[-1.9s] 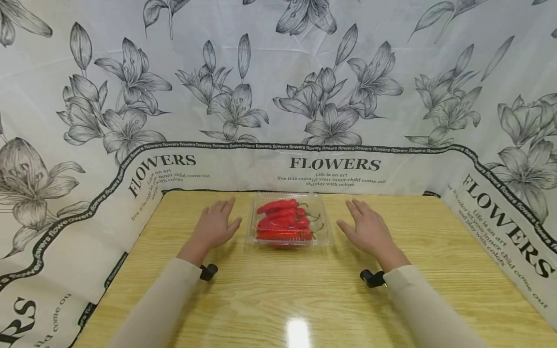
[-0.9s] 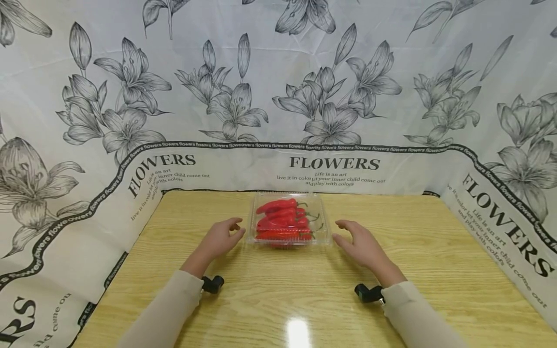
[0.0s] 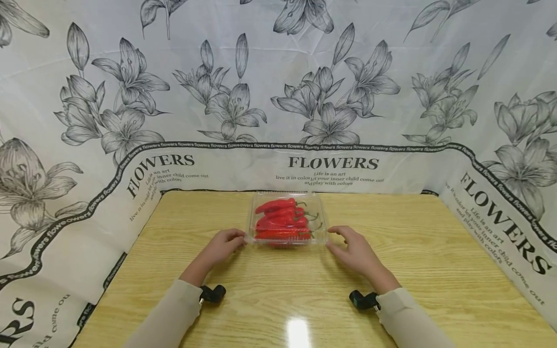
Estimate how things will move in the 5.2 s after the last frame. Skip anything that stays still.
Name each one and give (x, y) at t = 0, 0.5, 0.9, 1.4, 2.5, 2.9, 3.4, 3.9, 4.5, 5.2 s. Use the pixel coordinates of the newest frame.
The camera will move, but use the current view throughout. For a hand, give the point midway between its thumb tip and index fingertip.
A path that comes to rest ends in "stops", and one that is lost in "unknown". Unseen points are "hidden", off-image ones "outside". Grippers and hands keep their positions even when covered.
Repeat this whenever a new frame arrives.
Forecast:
right hand: (335, 236) (334, 238) (334, 241) (335, 241) (334, 239) (333, 240) (331, 240) (330, 240) (330, 234) (331, 221)

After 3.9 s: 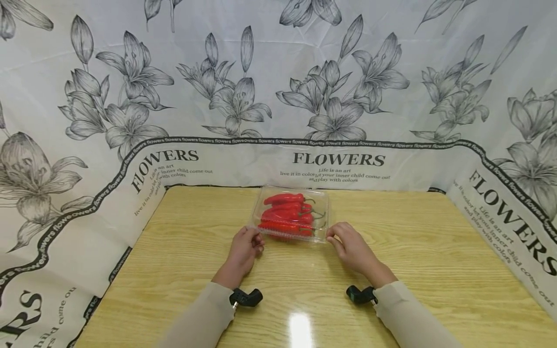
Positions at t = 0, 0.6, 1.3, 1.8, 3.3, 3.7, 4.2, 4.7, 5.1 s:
left hand: (267, 230) (266, 231) (266, 231) (264, 227) (263, 231) (265, 236) (265, 241) stops
right hand: (335, 238) (335, 232) (336, 219) (335, 222) (348, 187) (348, 171) (346, 157) (342, 148) (338, 167)

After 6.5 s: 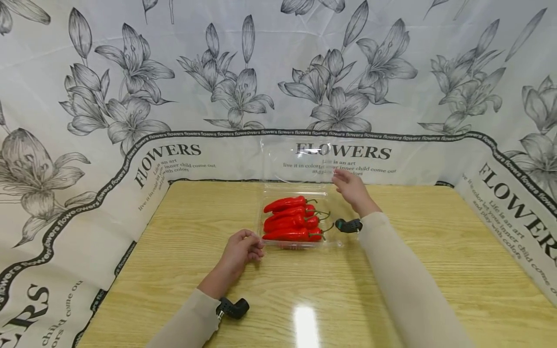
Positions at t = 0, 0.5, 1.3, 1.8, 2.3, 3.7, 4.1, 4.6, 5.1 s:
red chili pepper: (295, 221) (295, 221) (295, 221) (295, 221) (290, 223) (292, 216) (305, 206) (322, 200) (345, 196)
left hand: (268, 238) (265, 224) stops
right hand: (342, 173) (339, 172) (316, 194) (306, 210) (302, 220) (313, 213) (321, 206) (340, 202) (362, 199)

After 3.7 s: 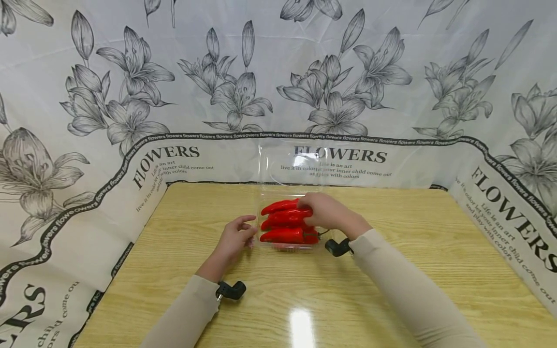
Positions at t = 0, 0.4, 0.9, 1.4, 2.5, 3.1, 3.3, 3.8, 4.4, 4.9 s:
red chili pepper: (291, 217) (303, 206) (319, 201) (342, 197) (352, 206) (350, 208) (351, 209) (355, 205) (358, 207) (361, 208)
right hand: (311, 215) (318, 207) (337, 203) (358, 201) (367, 211) (365, 213) (365, 213) (360, 207) (337, 205) (317, 214)

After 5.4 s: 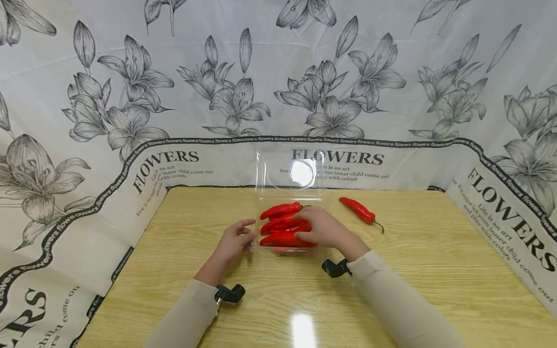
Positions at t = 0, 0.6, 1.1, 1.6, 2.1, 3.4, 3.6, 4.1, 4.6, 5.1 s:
red chili pepper: (287, 240) (284, 239) (282, 239) (286, 236) (292, 226) (333, 205) (338, 205) (349, 207) (350, 213) (348, 219)
right hand: (302, 227) (294, 234) (293, 238) (296, 234) (306, 225) (344, 206) (349, 206) (361, 208) (360, 214) (358, 219)

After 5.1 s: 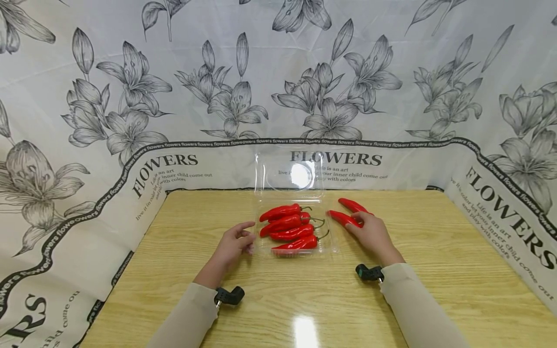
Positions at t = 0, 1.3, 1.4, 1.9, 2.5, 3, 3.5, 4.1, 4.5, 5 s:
right hand: (357, 220) (354, 220) (352, 219) (342, 214) (323, 216) (309, 220) (298, 221) (297, 224) (298, 227) (307, 221)

